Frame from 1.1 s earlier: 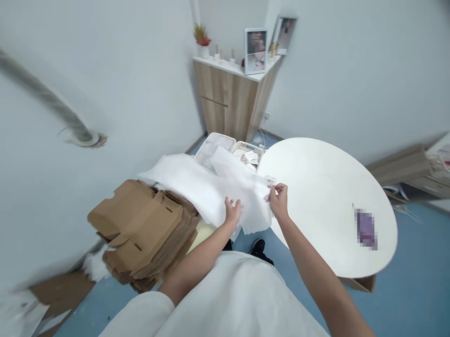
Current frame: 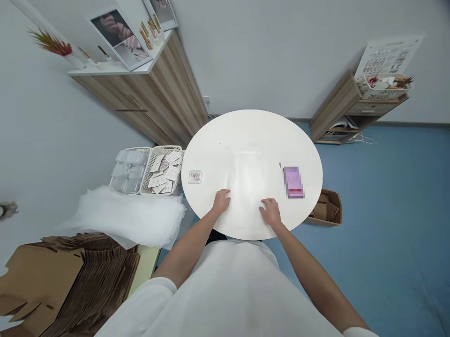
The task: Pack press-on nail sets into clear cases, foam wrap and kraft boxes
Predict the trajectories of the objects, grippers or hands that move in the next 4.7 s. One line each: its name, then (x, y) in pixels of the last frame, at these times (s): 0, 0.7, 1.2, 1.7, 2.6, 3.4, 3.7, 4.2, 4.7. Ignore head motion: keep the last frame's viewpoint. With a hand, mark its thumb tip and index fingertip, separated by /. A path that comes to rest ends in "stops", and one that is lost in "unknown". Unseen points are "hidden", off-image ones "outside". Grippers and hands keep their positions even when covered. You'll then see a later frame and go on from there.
clear case with press-on nails: (195, 177) (195, 177) (195, 177) (194, 178) (244, 200) (243, 201) (243, 201) (243, 201) hidden
left hand: (229, 199)/(230, 192) (234, 205)/(235, 194) (194, 187)/(189, 180) (190, 185)/(192, 179) (236, 205)/(239, 206) (234, 223)/(235, 216) (230, 213)/(233, 214) (229, 205)/(230, 206) (232, 207)/(240, 204)
right hand: (262, 207)/(262, 203) (259, 209)/(256, 201) (218, 193)/(217, 186) (202, 190)/(201, 179) (254, 215)/(250, 202) (249, 217)/(248, 219) (251, 222)/(252, 217) (259, 207)/(259, 210) (255, 210)/(249, 207)

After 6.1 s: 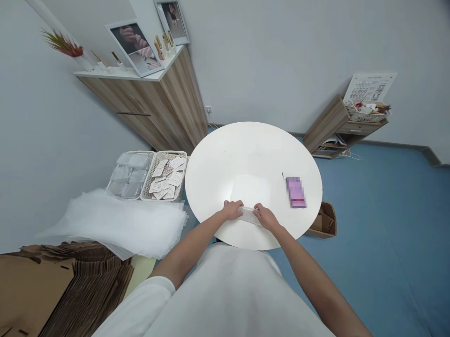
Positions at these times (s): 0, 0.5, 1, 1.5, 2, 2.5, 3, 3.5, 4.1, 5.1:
white foam wrap sheet: (250, 199) (248, 201) (248, 203) (250, 205) (249, 207) (249, 208) (247, 207) (249, 208) (248, 209) (244, 204)
left hand: (242, 214)/(243, 209) (236, 210)/(237, 201) (240, 223)/(245, 211) (241, 212)/(241, 209) (230, 205)/(230, 208) (242, 219)/(249, 210) (242, 224)/(249, 211) (253, 228)/(253, 212) (247, 220)/(247, 218) (242, 217)/(241, 212)
right hand: (255, 211)/(254, 210) (260, 209)/(258, 205) (253, 226)/(251, 217) (256, 216)/(256, 218) (264, 210)/(263, 208) (265, 221)/(274, 213) (260, 210)/(263, 209) (257, 215)/(255, 214) (255, 223)/(259, 210) (242, 225)/(245, 205)

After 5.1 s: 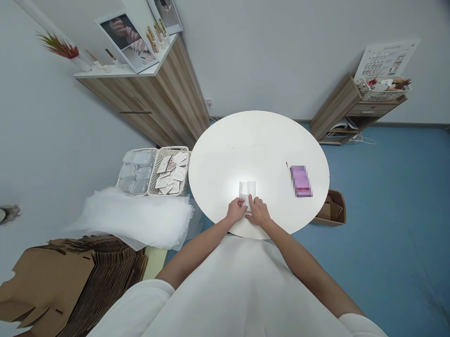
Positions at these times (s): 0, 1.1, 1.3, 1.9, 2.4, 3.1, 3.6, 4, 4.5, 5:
white foam wrap sheet: (247, 195) (248, 196) (248, 195) (251, 207) (250, 203) (251, 199) (250, 199) (249, 198) (210, 180) (202, 173)
left hand: (246, 207)/(244, 203) (245, 209)/(250, 200) (245, 210)/(251, 201) (246, 218)/(251, 207) (246, 208)/(246, 203) (244, 203)/(245, 195) (243, 199)/(238, 199) (242, 201)/(240, 200) (207, 189)/(205, 182) (202, 185)/(197, 175)
right hand: (246, 216)/(249, 196) (254, 204)/(254, 195) (254, 212)/(254, 196) (255, 226)/(249, 209) (255, 207)/(256, 211) (258, 210)/(253, 203) (261, 206)/(260, 201) (256, 202)/(256, 199) (215, 186)/(217, 181) (206, 178)/(209, 173)

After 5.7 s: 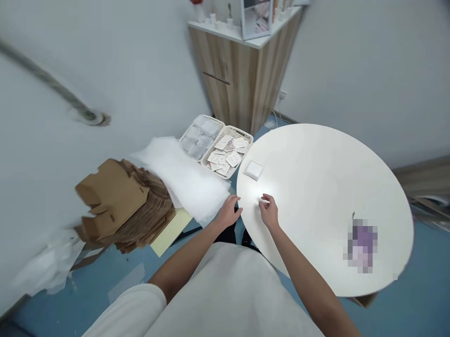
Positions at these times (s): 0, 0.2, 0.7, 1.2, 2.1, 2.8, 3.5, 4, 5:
kraft cardboard mailer box: (111, 198) (111, 198) (111, 198) (115, 199) (86, 198) (148, 180) (291, 216) (303, 219) (302, 214)
left hand: (242, 208)/(242, 198) (228, 221)/(228, 208) (148, 231)/(147, 222) (133, 221)/(129, 217) (107, 226)/(117, 224) (131, 209)/(134, 199) (256, 210)/(260, 202) (273, 210)/(275, 203) (283, 231)/(295, 220)
right hand: (261, 202)/(263, 196) (241, 207)/(240, 201) (175, 200)/(174, 192) (146, 185)/(144, 182) (105, 186)/(120, 172) (177, 181)/(183, 165) (324, 250)/(316, 243) (325, 253)/(324, 244) (324, 218)/(318, 211)

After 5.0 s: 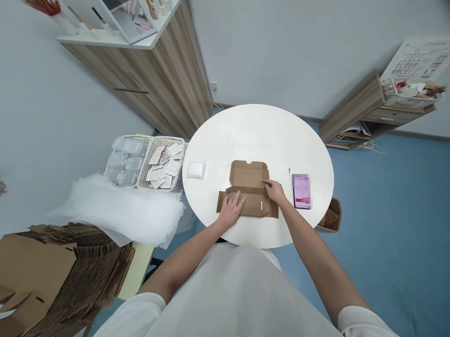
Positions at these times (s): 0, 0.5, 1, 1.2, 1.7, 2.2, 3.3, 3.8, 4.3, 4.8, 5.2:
left hand: (239, 214)/(245, 199) (239, 213)/(246, 190) (232, 215)/(221, 190) (221, 212)/(213, 195) (226, 203)/(226, 198) (228, 205)/(226, 200) (237, 222)/(235, 195) (242, 221)/(237, 194) (235, 211)/(234, 201) (236, 207)/(238, 201) (238, 205)/(239, 199)
right hand: (267, 186)/(263, 181) (264, 198)/(266, 186) (254, 216)/(253, 193) (254, 215)/(252, 193) (250, 216)/(249, 192) (247, 225)/(247, 195) (270, 212)/(281, 202) (261, 211)/(265, 204) (266, 210)/(268, 207) (271, 207)/(270, 205) (273, 204)/(270, 202)

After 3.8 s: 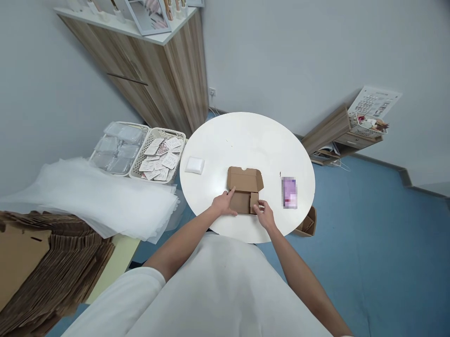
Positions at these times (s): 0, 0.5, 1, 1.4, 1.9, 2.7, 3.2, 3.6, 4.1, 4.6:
white foam wrap sheet: (195, 165) (195, 165) (195, 165) (195, 165) (195, 165) (197, 168) (239, 183) (255, 196) (253, 196) (253, 192)
kraft cardboard mailer box: (244, 191) (247, 190) (250, 189) (252, 186) stops
left hand: (237, 216)/(234, 191) (231, 206)/(230, 197) (232, 203)/(233, 198) (234, 201)/(234, 196) (209, 191)/(207, 185) (192, 172)/(192, 168) (231, 189)/(232, 183) (243, 201)/(245, 195) (241, 204)/(244, 202) (239, 177)/(236, 178)
right hand: (256, 207)/(259, 201) (259, 207)/(260, 205) (263, 205)/(262, 203) (265, 202)/(262, 201) (240, 197)/(241, 193) (202, 173)/(204, 172) (244, 193)/(244, 190) (257, 204)/(256, 201) (255, 204)/(253, 202) (273, 187)/(272, 188)

